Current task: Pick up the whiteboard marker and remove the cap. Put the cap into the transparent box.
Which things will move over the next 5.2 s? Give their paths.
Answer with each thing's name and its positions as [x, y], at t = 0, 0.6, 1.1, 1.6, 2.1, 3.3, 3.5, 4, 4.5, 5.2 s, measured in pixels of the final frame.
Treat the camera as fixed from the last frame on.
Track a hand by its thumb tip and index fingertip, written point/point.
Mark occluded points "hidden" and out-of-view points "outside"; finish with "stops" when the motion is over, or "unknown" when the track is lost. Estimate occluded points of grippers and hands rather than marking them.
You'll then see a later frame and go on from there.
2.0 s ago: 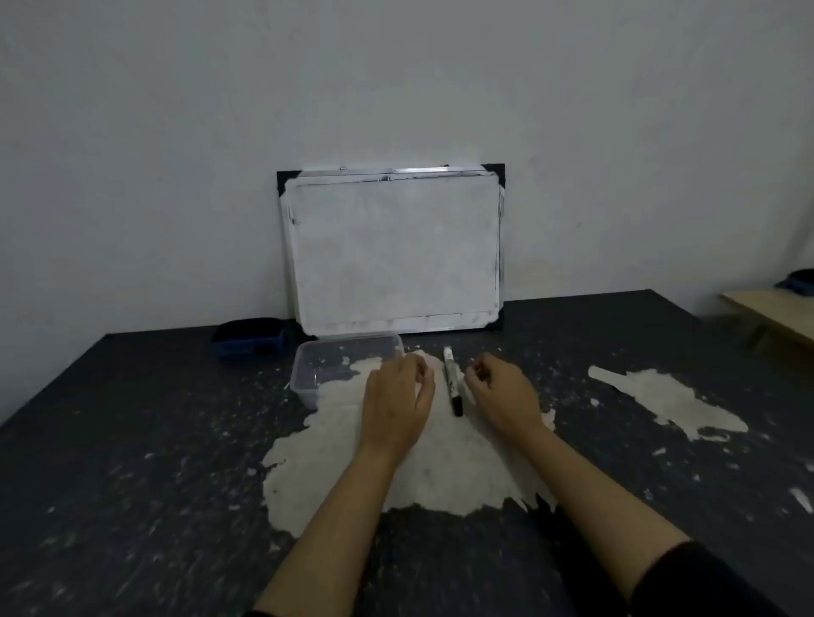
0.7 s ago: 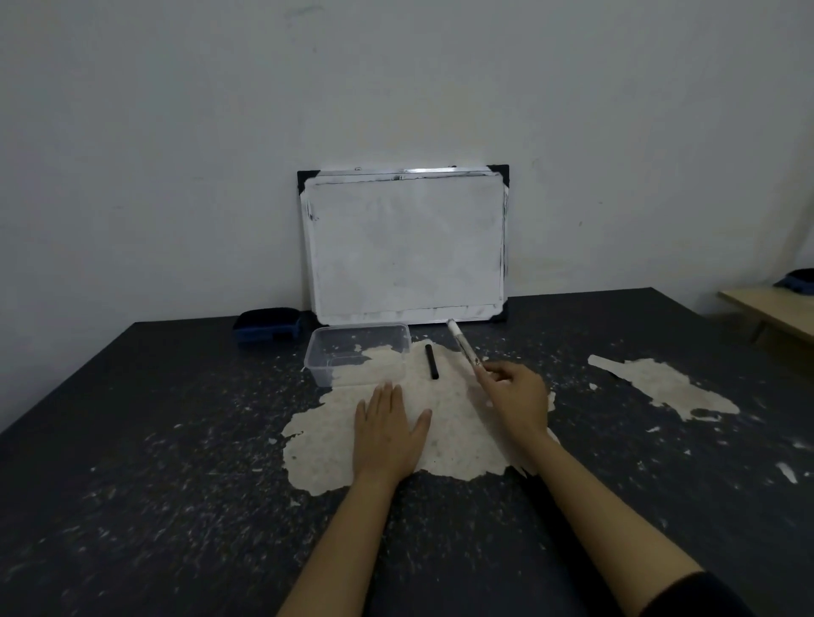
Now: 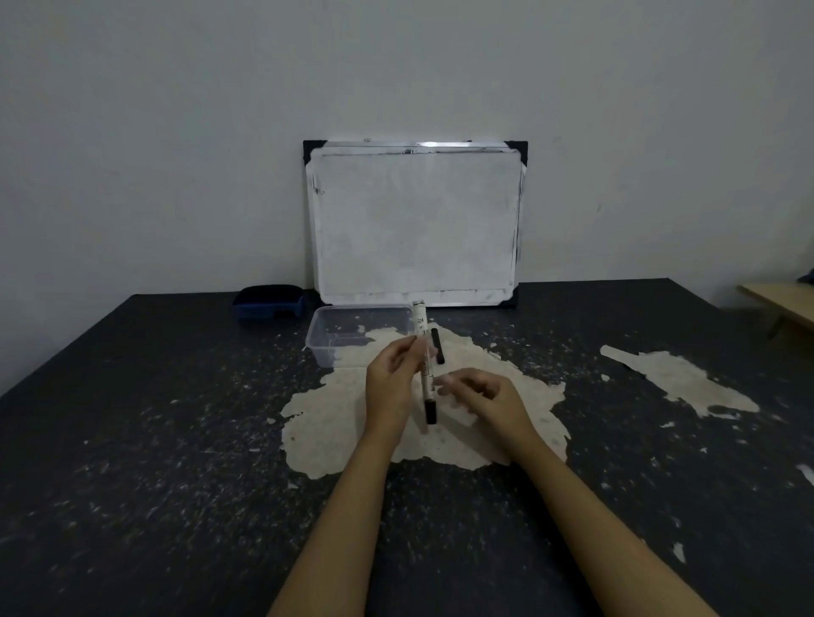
white whiteboard marker with black cap: [426, 363] [419, 371] [417, 374] [415, 372] [407, 375] [414, 388] [418, 387] [420, 388] [412, 375] [424, 338]
small white marker end plug: hidden hidden hidden hidden hidden [461, 340] [460, 349] [474, 367] hidden hidden
left hand: [420, 341]/[428, 340] [436, 355]/[443, 362] [424, 360]/[431, 379] [420, 359]/[429, 385] [426, 356]/[417, 384] [414, 342]/[432, 378] [411, 342]/[434, 373] [413, 343]/[438, 371] [402, 340]/[427, 349] [399, 347]/[401, 334]
right hand: [446, 376]/[436, 378] [448, 328]/[447, 340] [445, 340]/[442, 351] [441, 344]/[437, 347] [438, 329]/[458, 368] [468, 321]/[473, 356] [464, 345]/[469, 357] [463, 367]/[483, 373] [457, 354]/[468, 358] [455, 335]/[453, 336]

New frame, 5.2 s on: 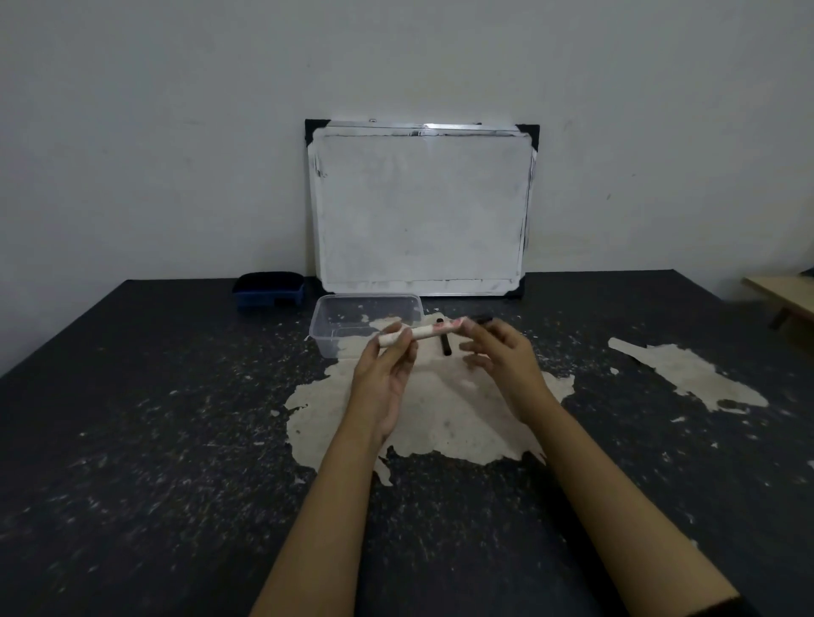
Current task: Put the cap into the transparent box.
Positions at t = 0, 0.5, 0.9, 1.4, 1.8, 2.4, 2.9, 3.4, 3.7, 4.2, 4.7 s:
white whiteboard marker with black cap: [432, 329] [451, 320] [465, 310] [478, 319] [485, 319] [450, 297] [438, 306] [432, 308] [438, 308] [436, 307] [409, 320]
black ink cartridge stick: hidden [411, 372] [423, 367] [430, 360] [427, 340] [374, 285] [376, 312] [375, 318] [380, 326] [402, 324] [402, 324]
left hand: [408, 338]/[409, 325] [405, 349]/[426, 350] [427, 360]/[444, 358] [429, 361]/[442, 361] [422, 350]/[434, 350] [381, 290]/[395, 295] [387, 318]/[347, 314] [381, 336]/[342, 321] [379, 336]/[346, 322] [410, 267]/[431, 291] [398, 304]/[403, 310]
right hand: [466, 327]/[462, 327] [450, 309]/[467, 287] [465, 297]/[481, 281] [483, 302]/[500, 300] [494, 312]/[484, 316] [458, 308]/[447, 305] [445, 313]/[429, 315] [437, 314]/[426, 316] [443, 313]/[429, 319] [444, 311]/[427, 315] [455, 308]/[439, 323]

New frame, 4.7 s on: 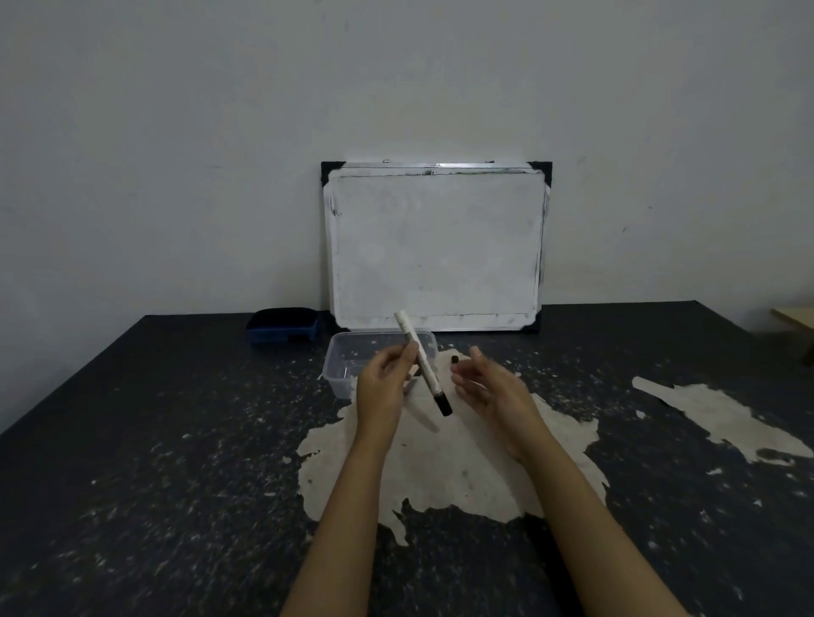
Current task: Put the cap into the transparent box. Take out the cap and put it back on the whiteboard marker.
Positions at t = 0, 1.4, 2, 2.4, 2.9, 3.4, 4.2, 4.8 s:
white whiteboard marker with black cap: [424, 361] [431, 379] [415, 372] [421, 376] [451, 390] [451, 378] stops
black ink cartridge stick: [455, 363] [474, 319] [475, 338] [478, 340] [481, 327] [454, 307] hidden hidden
left hand: [413, 346]/[418, 351] [435, 364]/[434, 360] [422, 365]/[425, 356] [433, 368]/[435, 364] [451, 371]/[464, 372] [446, 362]/[463, 357] [446, 369]/[461, 363] [446, 367]/[454, 363]
right hand: [471, 350]/[454, 364] [493, 325]/[494, 320] [497, 335]/[499, 334] [493, 326]/[494, 332] [479, 320]/[479, 333] [493, 313]/[479, 331] [498, 306]/[463, 324] [477, 390]/[494, 388]

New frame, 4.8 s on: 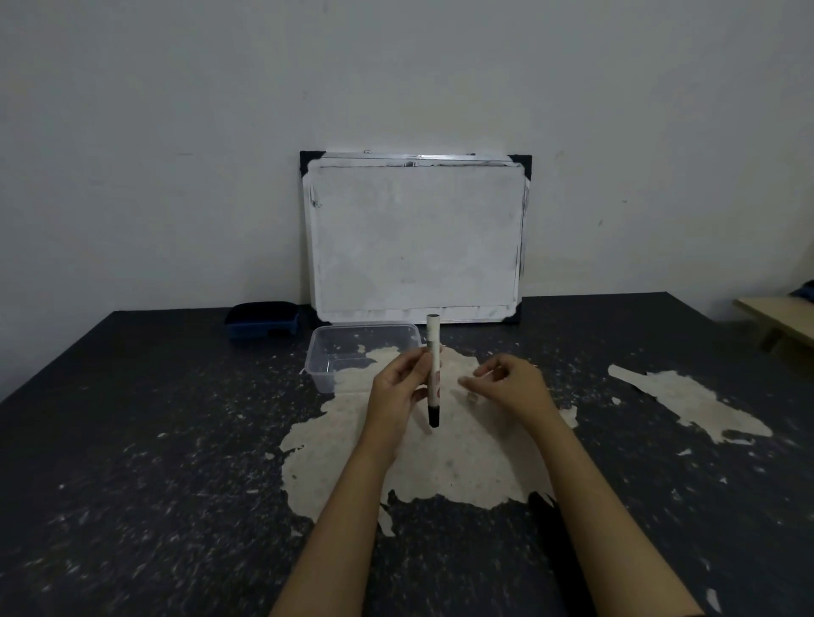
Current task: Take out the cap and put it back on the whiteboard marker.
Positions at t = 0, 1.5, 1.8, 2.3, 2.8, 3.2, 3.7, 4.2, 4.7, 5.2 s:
white whiteboard marker with black cap: [434, 370] [429, 377] [430, 377] [435, 379] stops
small white marker end plug: [472, 392] [455, 323] [454, 325] [459, 325] [464, 342] [456, 348] [460, 332] [461, 337] [449, 333] [455, 327]
left hand: [430, 358]/[438, 354] [430, 362]/[439, 358] [431, 363]/[446, 361] [432, 364]/[458, 369] [443, 369]/[459, 371] [434, 369]/[447, 372] [439, 356]/[463, 372] [443, 353]/[451, 386] [434, 347]/[441, 381] [441, 344]/[445, 381]
right hand: [460, 381]/[478, 378] [458, 317]/[456, 312] [454, 323]/[451, 318] [467, 313]/[455, 322] [467, 342]/[457, 334] [454, 344]/[449, 337] [463, 328]/[453, 329] [460, 328]/[450, 327] [452, 322]/[436, 329] [458, 318]/[438, 327]

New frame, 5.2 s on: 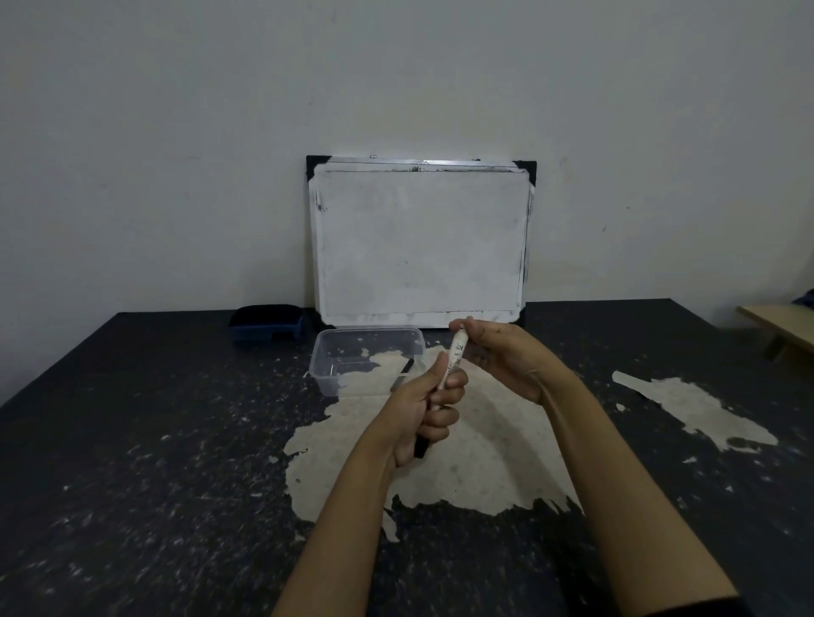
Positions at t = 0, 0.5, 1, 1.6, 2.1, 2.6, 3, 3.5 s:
white whiteboard marker with black cap: [440, 388] [437, 384] [442, 385] [448, 394] [454, 394] [445, 386] [471, 376] [475, 368]
small white marker end plug: [462, 332] [455, 337] [460, 327] [467, 348] [466, 338] hidden hidden hidden
left hand: [447, 348]/[451, 386] [443, 351]/[450, 386] [445, 343]/[453, 382] [452, 359]/[456, 397] [454, 360]/[465, 395] [441, 350]/[459, 380] [471, 367]/[476, 370] [479, 380]/[471, 367]
right hand: [463, 323]/[443, 331] [456, 326]/[442, 329] [463, 315]/[437, 315] [464, 339]/[455, 342] [461, 335]/[443, 340] [448, 318]/[422, 331] [469, 325]/[455, 335] [468, 337]/[472, 338]

